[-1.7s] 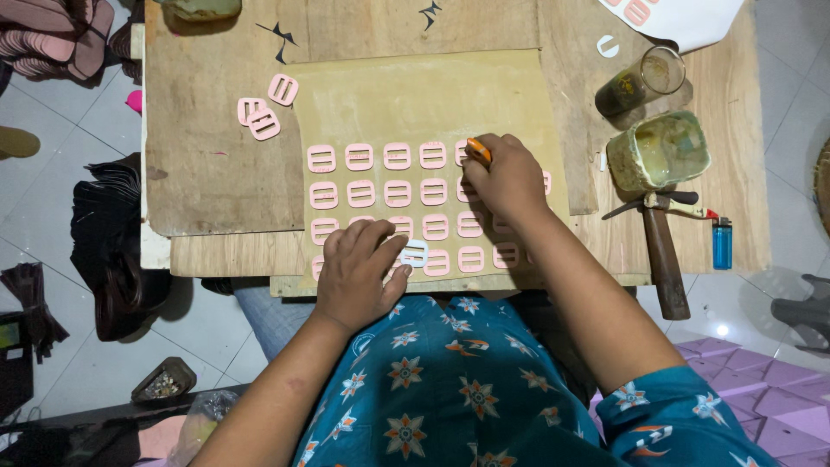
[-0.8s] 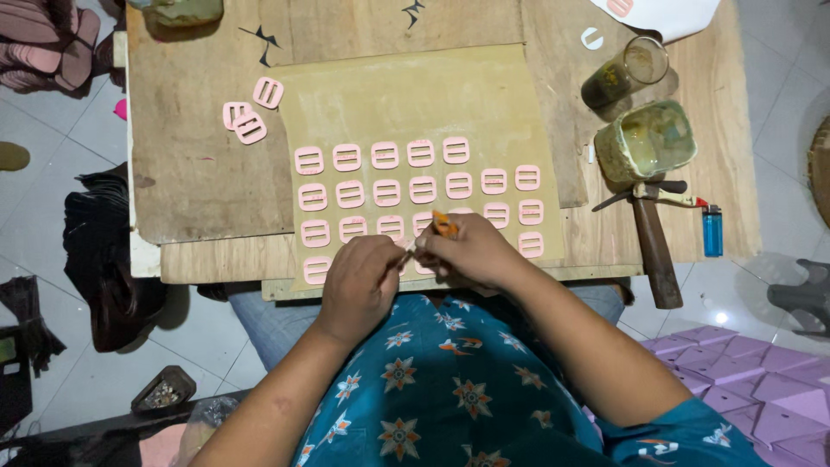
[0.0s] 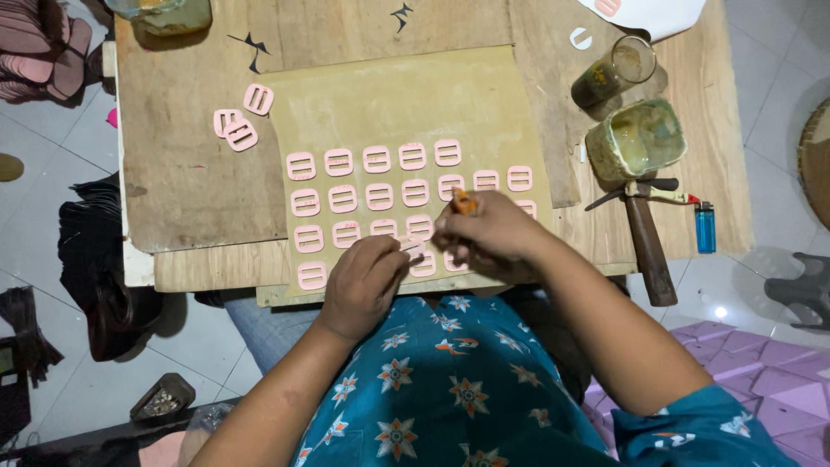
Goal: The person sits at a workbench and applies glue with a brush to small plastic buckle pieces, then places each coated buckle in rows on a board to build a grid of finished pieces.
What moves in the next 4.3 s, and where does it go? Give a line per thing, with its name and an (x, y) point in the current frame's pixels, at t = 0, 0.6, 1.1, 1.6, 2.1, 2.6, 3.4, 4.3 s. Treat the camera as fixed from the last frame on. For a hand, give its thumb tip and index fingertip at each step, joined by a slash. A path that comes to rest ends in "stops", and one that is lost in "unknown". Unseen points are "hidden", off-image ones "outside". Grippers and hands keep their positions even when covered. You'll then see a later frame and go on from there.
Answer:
orange-handled glue brush: (463, 205) (472, 228) (467, 269) (682, 132) (690, 142) (488, 265) (452, 294) (466, 278)
white and pink buckle piece: (412, 248) (425, 232) (430, 255) (404, 242) (392, 228) (402, 228) (396, 236) (392, 230)
left hand: (407, 266)/(403, 252) (399, 241)/(414, 241) (419, 252)/(422, 245) (397, 254)/(402, 245) (387, 243)/(395, 225) (399, 237)/(393, 213) (391, 241)/(372, 232) (389, 239)/(382, 215)
right hand: (447, 225)/(448, 231) (440, 230)/(441, 213) (446, 263)/(435, 234) (669, 134)/(681, 121) (678, 138)/(684, 130) (475, 281)/(478, 265) (447, 317)/(447, 299) (459, 296)/(462, 281)

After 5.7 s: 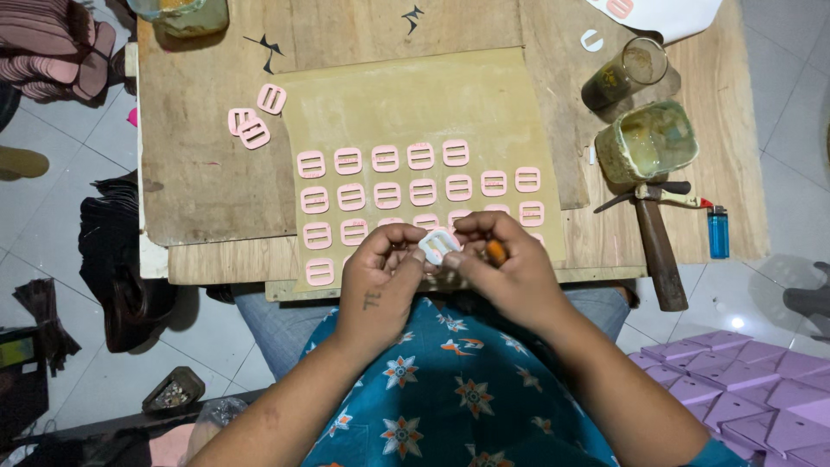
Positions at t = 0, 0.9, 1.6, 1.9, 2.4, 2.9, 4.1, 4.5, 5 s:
orange-handled glue brush: (494, 253) (510, 263) (496, 271) (495, 272) (503, 263) (529, 242) (513, 279) (483, 273) (499, 245)
white and pink buckle piece: (438, 245) (449, 254) (443, 244) (439, 246) (442, 257) (421, 252) (424, 246) (437, 249) (435, 244)
left hand: (421, 254)/(427, 240) (431, 256)/(439, 240) (445, 270)/(427, 223) (444, 271)/(432, 221) (433, 260)/(432, 238) (416, 246)/(410, 227) (413, 243)/(415, 234) (425, 255)/(430, 243) (423, 251)/(426, 238)
right hand: (453, 259)/(459, 226) (471, 276)/(463, 259) (457, 273)/(455, 262) (460, 273)/(454, 254) (462, 269)/(453, 257) (527, 250)/(524, 226) (488, 269)/(475, 251) (444, 263)/(452, 250) (457, 246)/(460, 234)

